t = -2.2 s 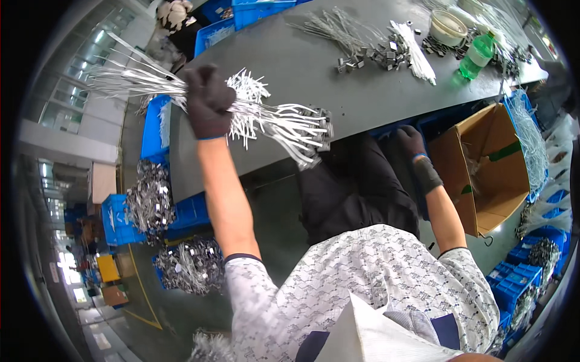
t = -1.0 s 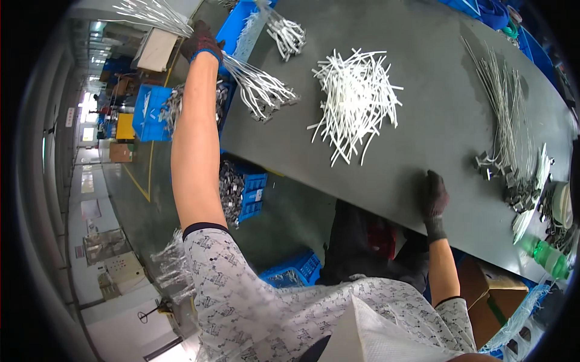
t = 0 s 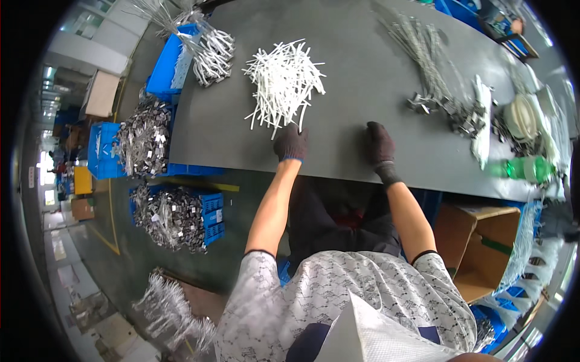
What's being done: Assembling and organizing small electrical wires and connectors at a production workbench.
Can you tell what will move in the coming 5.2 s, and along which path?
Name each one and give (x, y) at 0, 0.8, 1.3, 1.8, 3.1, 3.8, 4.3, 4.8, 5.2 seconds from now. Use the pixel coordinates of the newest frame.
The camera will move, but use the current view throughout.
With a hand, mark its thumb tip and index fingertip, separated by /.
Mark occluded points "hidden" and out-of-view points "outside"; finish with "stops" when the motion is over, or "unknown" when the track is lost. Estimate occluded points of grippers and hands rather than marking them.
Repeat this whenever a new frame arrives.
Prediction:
short white sleeve tube: (302, 119) (330, 123) (327, 123) (326, 124) (316, 126) (343, 102) (381, 107) (417, 175) (403, 157)
thin wire with metal connector: hidden hidden (424, 67) (425, 63) (425, 163) (387, 167) (399, 170) (424, 117) (406, 95)
left hand: (304, 131)/(296, 135) (334, 137)/(331, 133) (333, 137)/(325, 133) (332, 138)/(326, 136) (320, 136)/(318, 137) (361, 109)/(362, 110) (396, 140)/(394, 141) (418, 188)/(415, 188) (405, 171)/(404, 171)
right hand: (369, 132)/(371, 125) (431, 133)/(434, 125) (425, 111)/(425, 109) (427, 100)/(430, 97) (413, 224)/(413, 221) (408, 229)/(409, 224) (409, 227)/(409, 225) (410, 203)/(416, 194) (396, 171)/(406, 161)

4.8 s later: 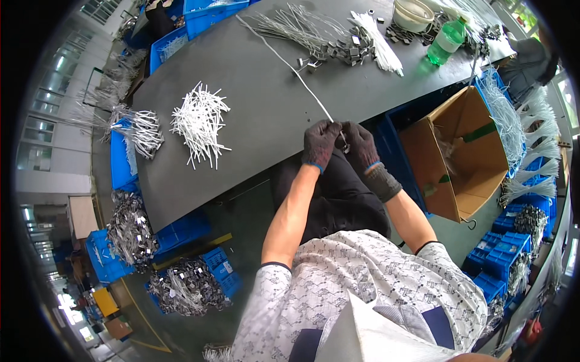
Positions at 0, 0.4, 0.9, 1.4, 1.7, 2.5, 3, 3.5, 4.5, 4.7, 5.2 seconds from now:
short white sleeve tube: (328, 116) (309, 110) (269, 100) stops
thin wire with metal connector: (292, 69) (276, 67) (255, 71) stops
short white sleeve tube: hidden hidden hidden hidden (225, 143) (277, 82) (271, 75) (313, 107) (276, 97) stops
thin wire with metal connector: hidden hidden hidden (315, 54) (318, 56) (332, 121) (331, 126) (283, 60) (265, 65) stops
short white sleeve tube: hidden hidden hidden hidden hidden hidden hidden hidden hidden (245, 130) (264, 89)
thin wire with metal connector: hidden hidden hidden hidden hidden hidden hidden hidden (353, 71) (361, 98) (325, 111)
left hand: (337, 125)/(338, 127) (318, 120)/(320, 122) (238, 138)/(232, 144) (229, 146)/(227, 154) (235, 143)/(229, 149) (295, 85)/(297, 87) (284, 85)/(286, 87) (324, 116)/(326, 122) (245, 131)/(244, 136) (251, 130)/(252, 131) (284, 82)/(290, 85)
right hand: (340, 142)/(342, 131) (316, 127)/(319, 114) (312, 70)/(314, 63) (325, 84)/(329, 86) (328, 107)/(328, 108) (378, 178)/(378, 178) (382, 184)/(383, 184) (327, 123)/(326, 104) (383, 113)/(378, 115) (397, 170)/(399, 166) (376, 173)/(376, 173)

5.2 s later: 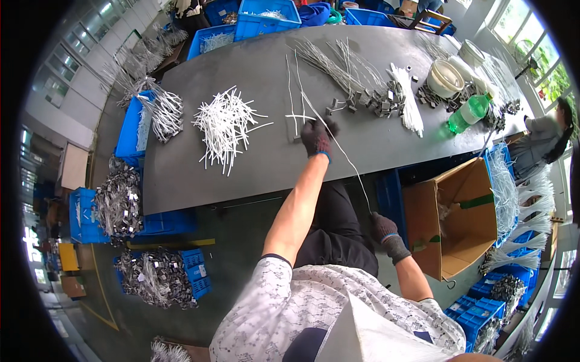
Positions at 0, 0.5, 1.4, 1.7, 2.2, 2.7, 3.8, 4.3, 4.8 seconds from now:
short white sleeve tube: (299, 117) (304, 114) (319, 133) (306, 142) stops
thin wire with metal connector: (343, 152) (345, 172) (313, 103) (305, 103) stops
short white sleeve tube: hidden hidden hidden hidden hidden (286, 139) (353, 173) (312, 134) (305, 130)
thin wire with metal connector: hidden hidden hidden (331, 81) (356, 114) (368, 184) (323, 102) (297, 105) (295, 97)
left hand: (318, 116)/(323, 120) (318, 123)/(318, 131) (322, 143)/(323, 151) (276, 123)/(268, 132) (266, 136)/(260, 138) (295, 143)/(295, 143) (358, 164)/(357, 168) (322, 139)/(326, 144) (251, 145)/(247, 149)
right hand: (374, 221)/(374, 220) (376, 234)/(376, 233) (332, 139)/(338, 129) (329, 115)/(332, 112) (361, 159)/(356, 157) (386, 250)/(385, 248) (356, 178)/(357, 170) (338, 139)/(338, 141) (330, 112)/(336, 112)

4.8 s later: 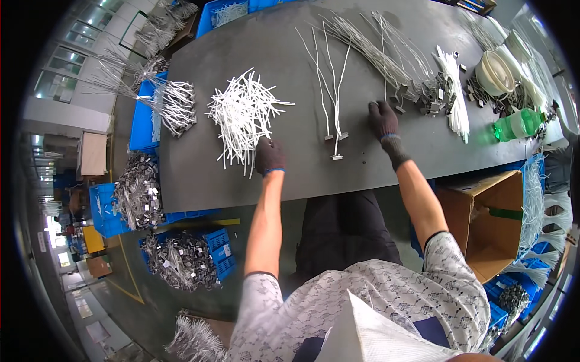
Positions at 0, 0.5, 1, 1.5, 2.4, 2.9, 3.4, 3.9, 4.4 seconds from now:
short white sleeve tube: hidden hidden (315, 130) (307, 110) (416, 201) (361, 153) (335, 137) stops
thin wire with metal connector: (382, 63) (400, 121) (377, 184) (375, 167) (385, 94) (333, 93) (306, 91) stops
thin wire with metal connector: hidden hidden hidden hidden hidden hidden (382, 65) (383, 93) (411, 164)
left hand: (275, 141)/(271, 144) (273, 134)/(274, 140) (326, 142)/(326, 141) (330, 117)/(331, 118) (422, 197)/(417, 194) (365, 174)/(365, 171) (296, 131)/(291, 136) (265, 134)/(257, 143) (276, 145)/(273, 146)
right hand: (368, 105)/(375, 104) (418, 186)/(412, 186) (413, 244)/(413, 244) (405, 232)/(407, 232) (420, 194)/(427, 191) (379, 179)/(381, 173) (397, 114)/(401, 105) (398, 151)/(398, 149) (420, 234)/(424, 229)

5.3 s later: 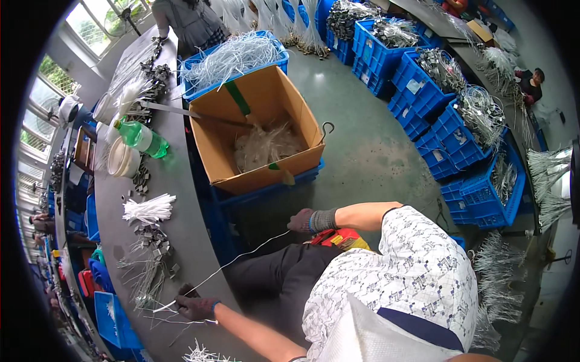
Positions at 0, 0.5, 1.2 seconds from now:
short white sleeve tube: (164, 307) (205, 286) (198, 317)
thin wire with metal connector: (231, 262) (171, 300) (170, 318)
left hand: (176, 296)/(179, 294) (198, 287)/(201, 284) (206, 319)/(211, 315)
right hand: (299, 228)/(298, 225) (219, 277)/(218, 273) (201, 273)/(197, 266)

